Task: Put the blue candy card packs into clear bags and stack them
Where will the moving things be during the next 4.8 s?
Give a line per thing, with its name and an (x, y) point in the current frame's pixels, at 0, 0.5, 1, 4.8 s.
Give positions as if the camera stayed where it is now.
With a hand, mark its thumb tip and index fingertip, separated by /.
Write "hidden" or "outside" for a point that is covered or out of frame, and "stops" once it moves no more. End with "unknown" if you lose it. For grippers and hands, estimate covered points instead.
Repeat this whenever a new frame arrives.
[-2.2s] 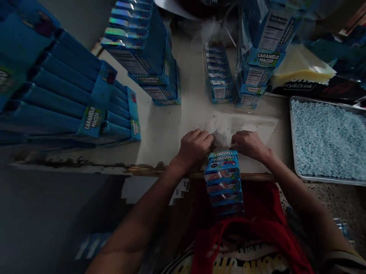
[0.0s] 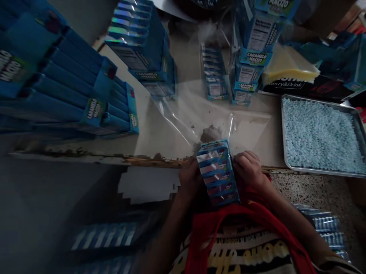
blue candy card pack: (218, 174) (230, 170) (231, 160) (216, 50)
clear plastic bag: (203, 129) (229, 161) (231, 158) (215, 44)
clear plastic bag: hidden (258, 132) (258, 132) (250, 125)
left hand: (207, 165)/(207, 163) (223, 201)/(226, 197) unknown
right hand: (233, 161)/(234, 167) (253, 202)/(257, 204) (249, 197)/(250, 177) (254, 133)/(249, 128)

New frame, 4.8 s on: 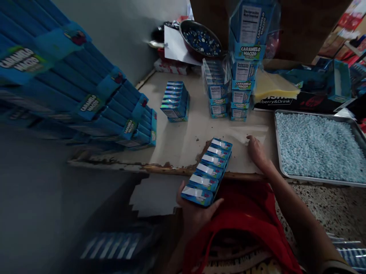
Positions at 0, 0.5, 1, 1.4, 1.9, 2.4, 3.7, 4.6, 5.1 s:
clear plastic bag: (247, 137) (243, 145) (236, 137) (234, 137) (223, 140) (219, 135) (220, 142) (222, 154) (221, 167)
right hand: (251, 143)/(247, 140) (248, 146)/(250, 145) (231, 145)/(229, 148) (231, 150)/(233, 150) (234, 154)/(234, 157) (232, 155)/(231, 159) (233, 156)/(231, 162) (234, 167)/(235, 172) (240, 197)/(243, 207)

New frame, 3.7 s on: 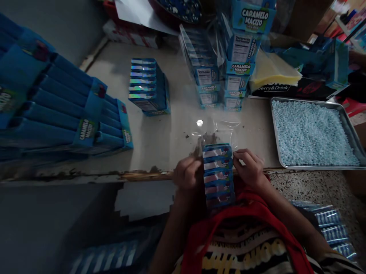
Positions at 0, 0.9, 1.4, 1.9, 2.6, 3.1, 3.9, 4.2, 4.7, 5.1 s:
blue candy card pack: (218, 177) (218, 177) (218, 179) (218, 171) (221, 157) (219, 157) (180, 122) (189, 80) (199, 35) (199, 35)
clear plastic bag: (216, 139) (218, 150) (218, 164) (219, 169) (222, 157) (221, 159) (183, 124) (190, 81) (197, 31) (197, 31)
left hand: (201, 162)/(200, 162) (203, 165)/(203, 162) (206, 202)/(210, 200) (221, 201)/(209, 182) (216, 190)/(217, 185) (217, 195)/(202, 173) (171, 114)/(164, 101) unknown
right hand: (235, 156)/(232, 161) (234, 164)/(235, 169) (244, 195)/(248, 204) (238, 202)/(234, 180) (238, 184)/(233, 181) (237, 191)/(236, 172) (203, 143)/(210, 107) (242, 152)/(237, 145) (271, 156)/(268, 152) (285, 113)/(281, 113)

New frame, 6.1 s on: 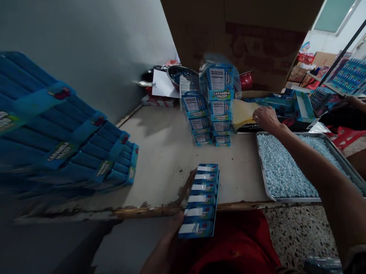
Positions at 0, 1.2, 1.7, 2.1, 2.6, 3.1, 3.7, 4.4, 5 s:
blue candy card pack: (201, 200) (205, 214) (205, 214) (205, 214) (205, 214) (203, 214) (202, 211) (208, 211) (209, 211)
clear plastic bag: (246, 113) (209, 161) (209, 161) (208, 164) (204, 163) (201, 161) (198, 157) (201, 162) (201, 162)
right hand: (255, 118)/(254, 116) (210, 175)/(211, 171) (208, 178)/(213, 172) (218, 172)/(218, 173) (218, 176)/(221, 181) (219, 178)/(217, 183) (215, 186)/(213, 190) (220, 181)/(223, 176) (220, 178)/(220, 182)

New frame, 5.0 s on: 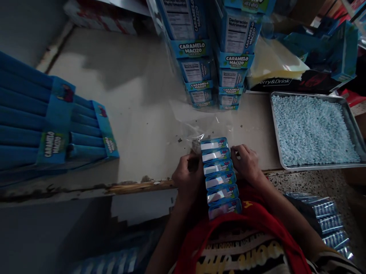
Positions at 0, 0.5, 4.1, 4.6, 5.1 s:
blue candy card pack: (220, 178) (221, 181) (229, 158) (226, 156) (221, 162)
clear plastic bag: (206, 129) (211, 133) (230, 161) (227, 160) (222, 165)
left hand: (203, 158)/(196, 156) (204, 168)/(204, 166) (216, 190)/(220, 177) (217, 199)/(205, 169) (213, 164)/(209, 152)
right hand: (232, 149)/(231, 152) (235, 160)/(235, 166) (245, 186)/(241, 188) (248, 197)/(246, 169) (230, 172)/(231, 148)

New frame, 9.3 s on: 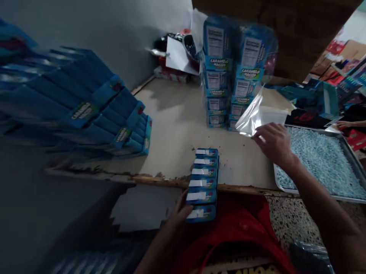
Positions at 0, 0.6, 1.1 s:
blue candy card pack: (203, 185) (204, 193) (204, 193)
clear plastic bag: (254, 116) (221, 141) (223, 141)
left hand: (196, 209)/(196, 189) (184, 163)/(185, 157) (200, 152)/(197, 157)
right hand: (253, 133)/(255, 137) (209, 154)/(210, 155) (213, 158)/(216, 158)

